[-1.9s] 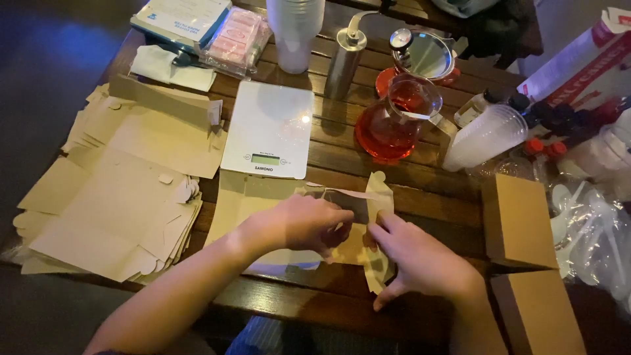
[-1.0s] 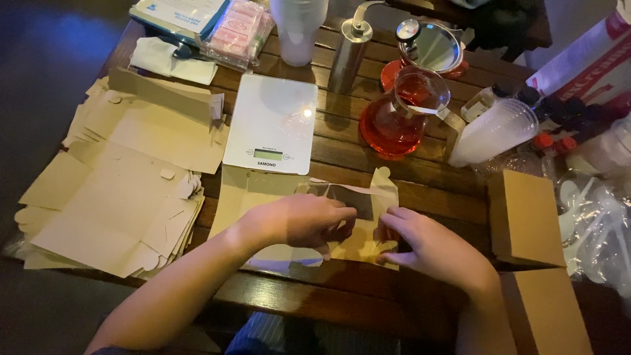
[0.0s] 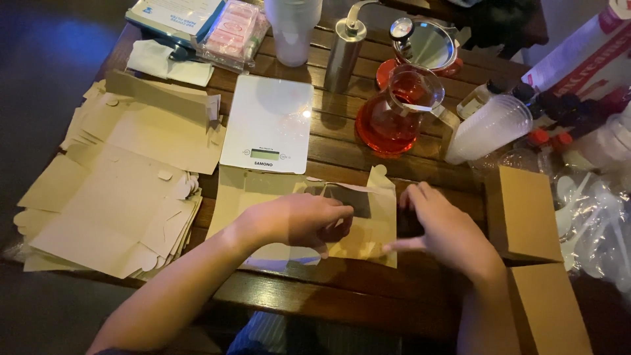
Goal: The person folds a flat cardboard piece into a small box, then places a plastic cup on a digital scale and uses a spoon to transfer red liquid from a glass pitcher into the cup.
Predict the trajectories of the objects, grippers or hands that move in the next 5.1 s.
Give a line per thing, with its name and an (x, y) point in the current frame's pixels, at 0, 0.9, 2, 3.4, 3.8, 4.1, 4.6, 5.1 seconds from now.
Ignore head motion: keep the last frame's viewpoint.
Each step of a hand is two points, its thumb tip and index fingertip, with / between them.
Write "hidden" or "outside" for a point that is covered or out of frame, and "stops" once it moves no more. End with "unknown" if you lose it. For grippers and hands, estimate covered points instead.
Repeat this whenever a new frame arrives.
brown cardboard box blank: (315, 222) (315, 222) (315, 222) (358, 170) (353, 174) (355, 187) (314, 189) (310, 182)
left hand: (321, 259)/(339, 226) (323, 259)/(341, 226) (325, 258)/(339, 229) (369, 210)/(362, 217) (363, 208)/(359, 202) (341, 200)/(377, 209) (367, 201)/(372, 205) (364, 178)/(363, 199)
right hand: (385, 253)/(403, 212) (384, 217)/(380, 194) (389, 213)/(381, 192) (451, 173)/(434, 166) (446, 202)/(423, 194) (447, 209)/(438, 202) (392, 205)/(409, 200) (381, 209)/(378, 214)

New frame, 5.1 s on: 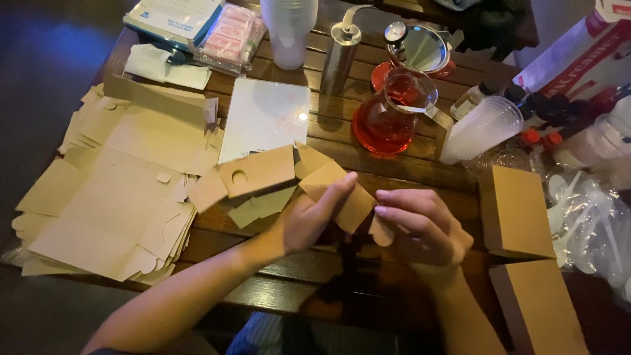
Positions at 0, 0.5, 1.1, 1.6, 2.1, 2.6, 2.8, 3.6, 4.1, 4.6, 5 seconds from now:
brown cardboard box blank: (306, 182) (300, 178) (306, 178) (316, 192) (322, 185) (323, 185) (324, 186) (324, 188) (322, 188) (321, 192) (317, 200)
left hand: (359, 178)/(358, 200) (360, 179)/(361, 199) (359, 178)/(365, 193) (374, 208)/(378, 203) (381, 211)/(373, 211) (378, 217)/(374, 213) (376, 213)/(372, 210) (377, 218)/(374, 199) (377, 214)/(375, 192) (387, 229)/(382, 203) (383, 238)/(379, 215)
right hand: (374, 208)/(372, 213) (369, 221)/(379, 196) (408, 204)/(374, 188) (399, 223)/(400, 216) (380, 219)/(396, 212) (378, 219)/(401, 220) (380, 218)/(402, 221) (387, 210)/(408, 214) (386, 209)/(405, 198) (395, 216)/(400, 211) (394, 223)/(399, 224)

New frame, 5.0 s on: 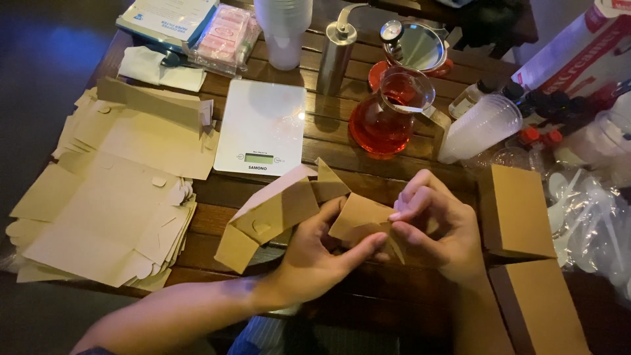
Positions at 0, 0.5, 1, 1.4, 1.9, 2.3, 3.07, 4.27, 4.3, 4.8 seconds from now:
brown cardboard box blank: (315, 202) (318, 226) (320, 229) (343, 211) (349, 202) (348, 206) (348, 212) (353, 216) stops
left hand: (383, 240)/(378, 217) (386, 230)/(393, 221) (339, 292)/(375, 251) (394, 267)/(397, 245) (397, 279)/(396, 213) (399, 261)/(386, 254) (380, 225)/(367, 242) (386, 235)/(385, 238) (386, 235)/(386, 238) (389, 240)/(386, 239)
right hand: (394, 225)/(400, 226) (383, 225)/(395, 231) (395, 236)/(400, 224) (392, 241)/(387, 214) (382, 228)/(366, 193) (393, 216)/(374, 190) (391, 234)/(389, 225) (409, 239)/(393, 227) (406, 239)/(392, 227) (398, 244)/(393, 232)

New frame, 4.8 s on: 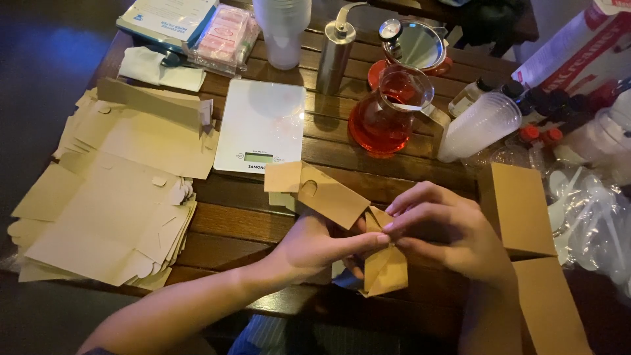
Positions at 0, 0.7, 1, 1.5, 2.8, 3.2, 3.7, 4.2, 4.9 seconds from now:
brown cardboard box blank: (353, 215) (335, 198) (337, 196) (349, 208) (365, 271) (371, 272) stops
left hand: (387, 239)/(384, 239) (370, 211)/(363, 226) (374, 212)/(372, 217) (400, 301)/(400, 251) (379, 231)/(375, 246) (376, 228)/(379, 229) (380, 233)/(371, 231) (378, 232)/(377, 228) (380, 237)/(378, 232)
right hand: (396, 244)/(391, 231) (375, 278)/(364, 201) (378, 270)/(369, 213) (433, 218)/(407, 207) (400, 233)/(391, 210) (384, 267)/(390, 235) (392, 245)/(408, 241) (390, 235)/(414, 238) (393, 237)/(421, 240)

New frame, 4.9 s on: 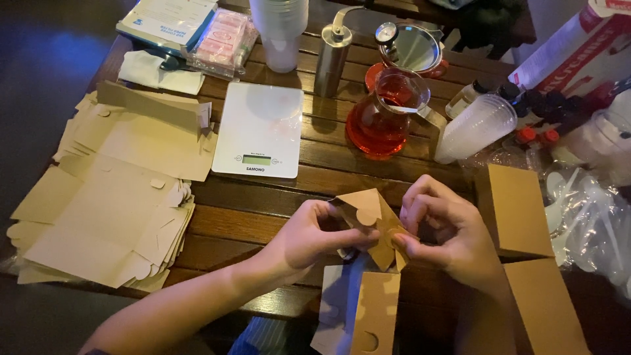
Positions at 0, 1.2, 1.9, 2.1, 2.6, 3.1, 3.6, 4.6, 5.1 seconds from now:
left hand: (377, 237)/(375, 232) (376, 236)/(379, 229) (380, 255)/(374, 255) (380, 261)/(377, 260) (373, 229)/(378, 239) (377, 230)/(370, 242) (377, 231)/(366, 238) (378, 224)/(372, 230) (378, 224)/(371, 228)
right hand: (390, 237)/(418, 240) (382, 235)/(404, 228) (388, 243)/(370, 195) (393, 235)/(360, 212) (400, 229)/(378, 221) (391, 239)/(388, 231) (393, 232)/(387, 225) (405, 230)/(394, 225) (397, 231)/(392, 221)

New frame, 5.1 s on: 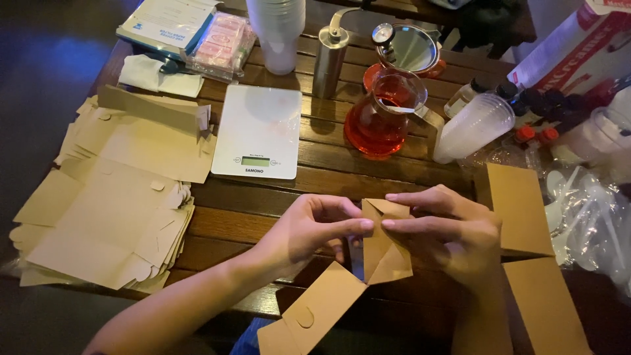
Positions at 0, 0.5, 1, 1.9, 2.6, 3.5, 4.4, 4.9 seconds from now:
brown cardboard box blank: (363, 264) (356, 264) (357, 269) (356, 284) (390, 255) (357, 258) (355, 241) (346, 252)
left hand: (373, 225)/(367, 229) (372, 222)/(364, 224) (373, 227)/(365, 236) (383, 247)/(369, 236) (341, 196)/(347, 142) (342, 197)/(365, 159) (343, 210)/(336, 187) (333, 194)/(335, 189)
right hand: (392, 231)/(386, 222) (402, 221)/(387, 209) (391, 234)/(387, 224) (382, 235)/(385, 232) (495, 204)/(484, 209) (447, 237)/(394, 205) (409, 208)/(407, 189) (385, 215)/(386, 201)

